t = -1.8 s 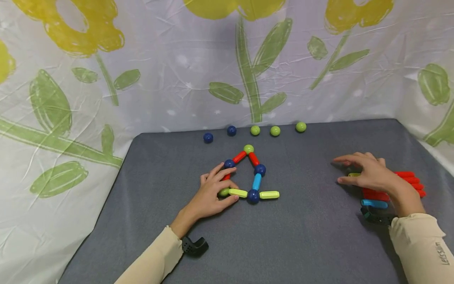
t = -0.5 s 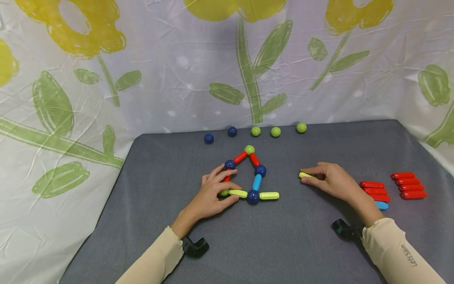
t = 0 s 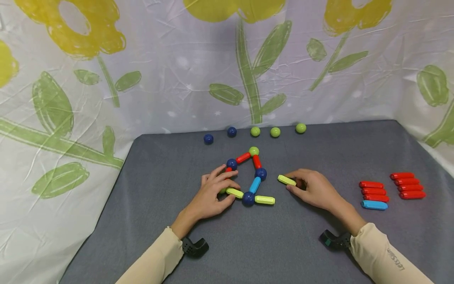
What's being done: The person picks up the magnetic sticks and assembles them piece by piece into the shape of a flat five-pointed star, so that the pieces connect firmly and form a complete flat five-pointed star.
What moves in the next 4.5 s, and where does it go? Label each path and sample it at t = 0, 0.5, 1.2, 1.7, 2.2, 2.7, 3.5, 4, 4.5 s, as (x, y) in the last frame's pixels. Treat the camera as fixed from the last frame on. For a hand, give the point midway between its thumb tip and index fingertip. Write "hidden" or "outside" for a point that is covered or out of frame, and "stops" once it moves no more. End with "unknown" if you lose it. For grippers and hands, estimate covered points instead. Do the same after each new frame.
yellow-green magnetic stick: (287, 181) (276, 184) (271, 186) (266, 192) (263, 192) stops
left hand: (232, 192) (238, 199) (248, 202) (248, 204) (248, 204) (248, 203) (247, 202) (241, 196) (237, 198)
right hand: (279, 182) (268, 186) (267, 192) (264, 198) (260, 199) (260, 198) (263, 193) (283, 162) (296, 133)

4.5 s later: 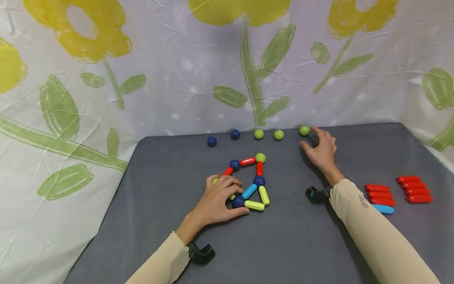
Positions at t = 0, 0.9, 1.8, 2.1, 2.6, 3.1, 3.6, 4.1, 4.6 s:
yellow-green magnetic stick: (264, 196) (263, 194) (263, 190) (263, 190) (263, 190) (263, 188) stops
green magnetic ball: (304, 131) (301, 138) (297, 153) (294, 160) (283, 179) (276, 191) (271, 199) stops
right hand: (300, 135) (292, 138) (288, 153) (285, 160) (275, 178) (269, 192) (264, 200) stops

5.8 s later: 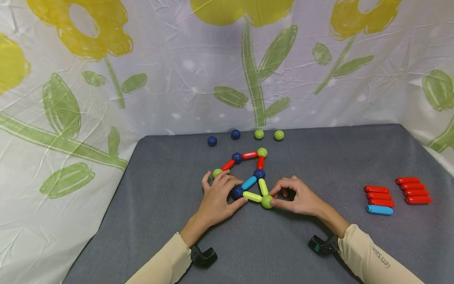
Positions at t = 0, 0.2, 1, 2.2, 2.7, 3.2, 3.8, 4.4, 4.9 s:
yellow-green magnetic stick: (263, 187) (262, 187) (254, 192) (250, 184) stops
green magnetic ball: (267, 202) (266, 202) (251, 207) (245, 196) stops
light blue magnetic stick: (380, 210) (380, 210) (380, 210) (380, 210) (380, 209) (379, 209) (361, 198) (313, 175) (309, 174)
red magnetic stick: (382, 203) (382, 203) (382, 203) (382, 203) (381, 202) (381, 202) (363, 192) (315, 171) (312, 171)
red magnetic stick: (379, 196) (379, 196) (379, 196) (379, 196) (379, 196) (380, 196) (363, 187) (315, 166) (314, 165)
red magnetic stick: (377, 189) (377, 189) (377, 189) (377, 189) (377, 189) (378, 189) (359, 180) (310, 161) (306, 159)
right hand: (265, 199) (263, 199) (254, 206) (281, 201) (321, 186) (357, 192) (345, 189) (300, 168) (298, 175)

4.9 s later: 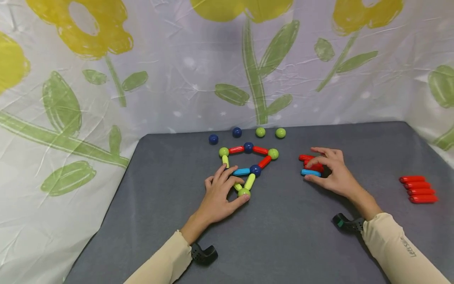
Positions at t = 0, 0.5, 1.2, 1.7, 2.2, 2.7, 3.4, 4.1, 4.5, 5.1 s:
magnetic stick and ball assembly: (247, 166) (247, 166) (252, 174) (253, 174) (252, 173) (250, 169) (252, 171) (254, 174) (250, 173) (245, 173)
yellow-green magnetic stick: (250, 181) (250, 182) (255, 191) (255, 192) (254, 190) (251, 185) (253, 187) (249, 190) (241, 187) (233, 186)
green magnetic ball: (244, 193) (244, 194) (248, 204) (248, 204) (247, 202) (245, 197) (246, 199) (241, 200) (231, 195) hidden
light blue magnetic stick: (311, 173) (294, 179) (276, 189) (276, 186) (275, 183) (272, 178) (275, 181) (273, 188) (265, 189) (254, 192)
red magnetic stick: (314, 167) (314, 167) (314, 167) (314, 167) (314, 168) (313, 169) (303, 171) (292, 176) (283, 180) (271, 189)
left hand: (241, 189) (242, 189) (245, 194) (246, 193) (245, 191) (242, 185) (243, 185) (241, 186) (234, 184) (228, 182)
right hand: (300, 174) (284, 180) (267, 190) (266, 187) (280, 174) (303, 167) (292, 171) (282, 176) (278, 180) (271, 188)

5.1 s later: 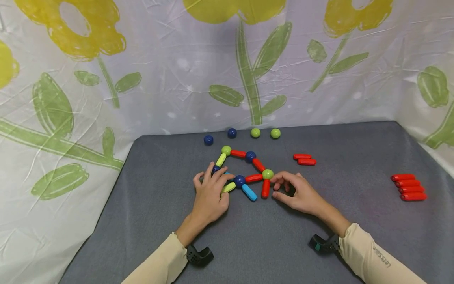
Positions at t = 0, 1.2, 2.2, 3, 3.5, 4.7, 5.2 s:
red magnetic stick: (266, 189) (261, 192) (260, 192) stops
green magnetic ball: (275, 133) (275, 133) (275, 133) (275, 133) (275, 133) (266, 142) (264, 150)
left hand: (224, 183) (240, 189) (239, 189) (227, 181) stops
right hand: (266, 188) (257, 194) (256, 196) (263, 168) (266, 142) (259, 142) (257, 150)

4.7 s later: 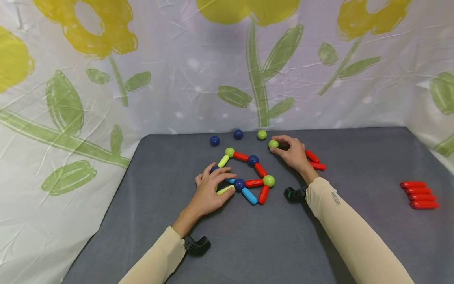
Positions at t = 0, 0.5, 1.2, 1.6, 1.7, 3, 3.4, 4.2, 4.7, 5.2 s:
green magnetic ball: (273, 144) (271, 153) (278, 169) (279, 177) (278, 180) (263, 204) (263, 204) (264, 210) (263, 210) (258, 211)
left hand: (231, 182) (231, 181) (229, 180) (233, 182) (237, 184) (244, 192) (244, 192) (245, 196) (244, 191) (235, 183)
right hand: (266, 144) (264, 152) (270, 169) (271, 177) (270, 179) (255, 205) (259, 188) (259, 194) (260, 183) (264, 186)

